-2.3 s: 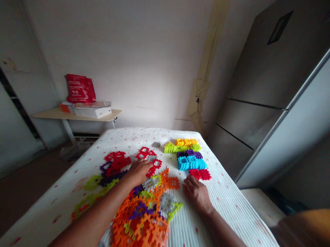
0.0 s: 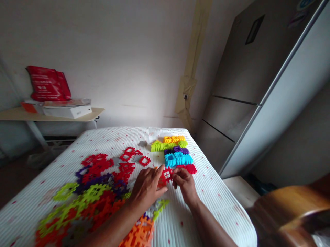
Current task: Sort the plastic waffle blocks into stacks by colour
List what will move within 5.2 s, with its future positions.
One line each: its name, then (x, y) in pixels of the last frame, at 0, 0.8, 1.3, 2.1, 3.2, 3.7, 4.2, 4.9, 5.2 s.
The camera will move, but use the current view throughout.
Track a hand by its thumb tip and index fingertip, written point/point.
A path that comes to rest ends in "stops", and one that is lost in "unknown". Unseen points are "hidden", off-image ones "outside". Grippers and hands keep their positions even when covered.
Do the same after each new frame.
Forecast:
red square waffle block: (167, 175) (181, 170) stops
red square waffle block: hidden hidden hidden hidden (110, 162) (110, 165) (116, 169) (126, 178) (135, 181)
left hand: (162, 185)/(165, 168) (140, 179)/(144, 166) (136, 179)/(139, 167) (101, 169)/(106, 166) (114, 164)/(113, 159) (116, 156)/(116, 158) unknown
right hand: (174, 174)/(175, 174) (182, 172)/(182, 168) (181, 173)/(184, 170) (181, 172)/(183, 169) (174, 176)/(172, 174) (174, 176)/(171, 175) (173, 176)/(171, 176) (164, 181)/(162, 178) (142, 191)/(143, 181)

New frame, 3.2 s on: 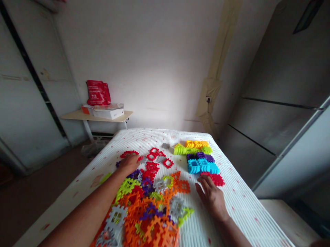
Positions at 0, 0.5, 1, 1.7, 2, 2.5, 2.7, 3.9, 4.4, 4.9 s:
red square waffle block: (139, 159) (140, 162) (146, 167) (155, 177) (163, 181) (165, 183) (167, 185) (206, 177) stops
left hand: (142, 162)/(141, 157) (145, 155)/(145, 156) unknown
right hand: (199, 184)/(197, 181) (199, 184)/(196, 182) (198, 184)/(195, 183) (190, 188)/(187, 184) (169, 194)/(170, 183) (163, 193)/(165, 184) (164, 194)/(167, 181) (208, 178)/(211, 179) (207, 178)/(209, 179) (201, 179)/(200, 178)

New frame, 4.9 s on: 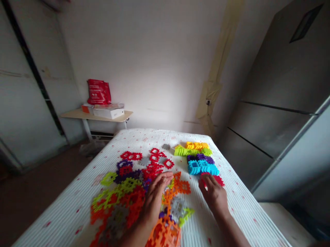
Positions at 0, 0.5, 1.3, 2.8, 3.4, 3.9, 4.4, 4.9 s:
red square waffle block: (125, 170) (125, 170) hidden (184, 179) (206, 178) stops
left hand: (164, 178)/(170, 174) (129, 155)/(130, 155) (128, 170)/(124, 172) (168, 183)/(165, 180) (163, 187)/(166, 187) (161, 184)/(164, 184) (105, 166)/(108, 164) (99, 174)/(99, 177)
right hand: (201, 180)/(200, 179) (195, 186)/(193, 186) (193, 186)/(192, 188) (188, 187)/(188, 178) (207, 178)/(210, 180) (207, 176)/(210, 177) (184, 191)/(185, 198) (184, 192)/(184, 197)

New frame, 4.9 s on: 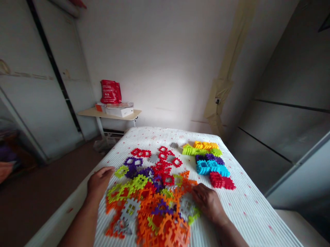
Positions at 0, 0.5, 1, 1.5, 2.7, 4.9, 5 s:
red gear block: hidden hidden hidden (150, 173) hidden (233, 186) (232, 184)
pile of mixed waffle blocks: (151, 200) (151, 200) (150, 201) (146, 194) (158, 184) stops
left hand: (113, 168)/(113, 171) (116, 166)/(116, 168) (120, 169)/(121, 168) (127, 163)/(129, 163) (152, 174)/(149, 174) (127, 161)/(126, 164) (127, 161)/(127, 165)
right hand: (193, 191)/(194, 196) (192, 193)/(192, 195) outside/(154, 218) (162, 214)/(155, 191) (166, 199)/(165, 185) (228, 185)/(230, 182) (228, 185)/(230, 182)

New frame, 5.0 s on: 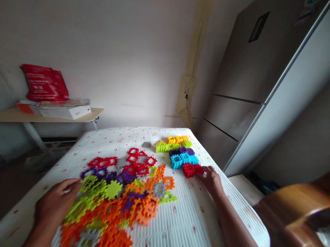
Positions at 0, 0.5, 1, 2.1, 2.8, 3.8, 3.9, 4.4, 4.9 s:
red square frame block: hidden hidden hidden (131, 169) (156, 193) (177, 180) (176, 181) (179, 179) (169, 179)
left hand: (78, 180)/(79, 185) (91, 178)/(95, 177) (130, 167)/(126, 164) (128, 170)/(128, 171) (147, 196)/(154, 197) (147, 194)/(153, 193) stops
right hand: (198, 172)/(200, 169) (202, 170)/(203, 166) (203, 169)/(202, 167) (200, 169)/(198, 170) (161, 202)/(161, 190) (184, 186)/(179, 184) (181, 187)/(176, 187) (179, 182)/(177, 187) (167, 186)/(167, 189)

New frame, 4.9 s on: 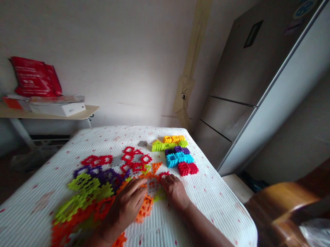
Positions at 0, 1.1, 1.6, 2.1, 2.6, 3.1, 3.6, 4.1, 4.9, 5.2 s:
red square frame block: (164, 177) (173, 173) stops
red open frame block: (129, 150) (129, 150) (129, 150) (129, 150) (131, 150) (146, 150) (167, 175) (167, 179) (173, 173) (173, 173)
left hand: (141, 191)/(148, 192) (142, 191)/(148, 192) (141, 184)/(146, 186) (128, 149)/(127, 147) (133, 149)/(130, 146) (142, 150)/(142, 149) (165, 174)/(160, 173) (163, 175)/(159, 171) (115, 194)/(118, 191) (115, 196)/(117, 192)
right hand: (163, 184)/(162, 187) (173, 178)/(169, 178) (173, 178)/(169, 178) (171, 183)/(166, 187) (170, 185)/(164, 187) (171, 184)/(168, 189) (167, 184)/(169, 175) (169, 186)/(169, 179) (175, 178)/(172, 176) (175, 184)/(173, 186)

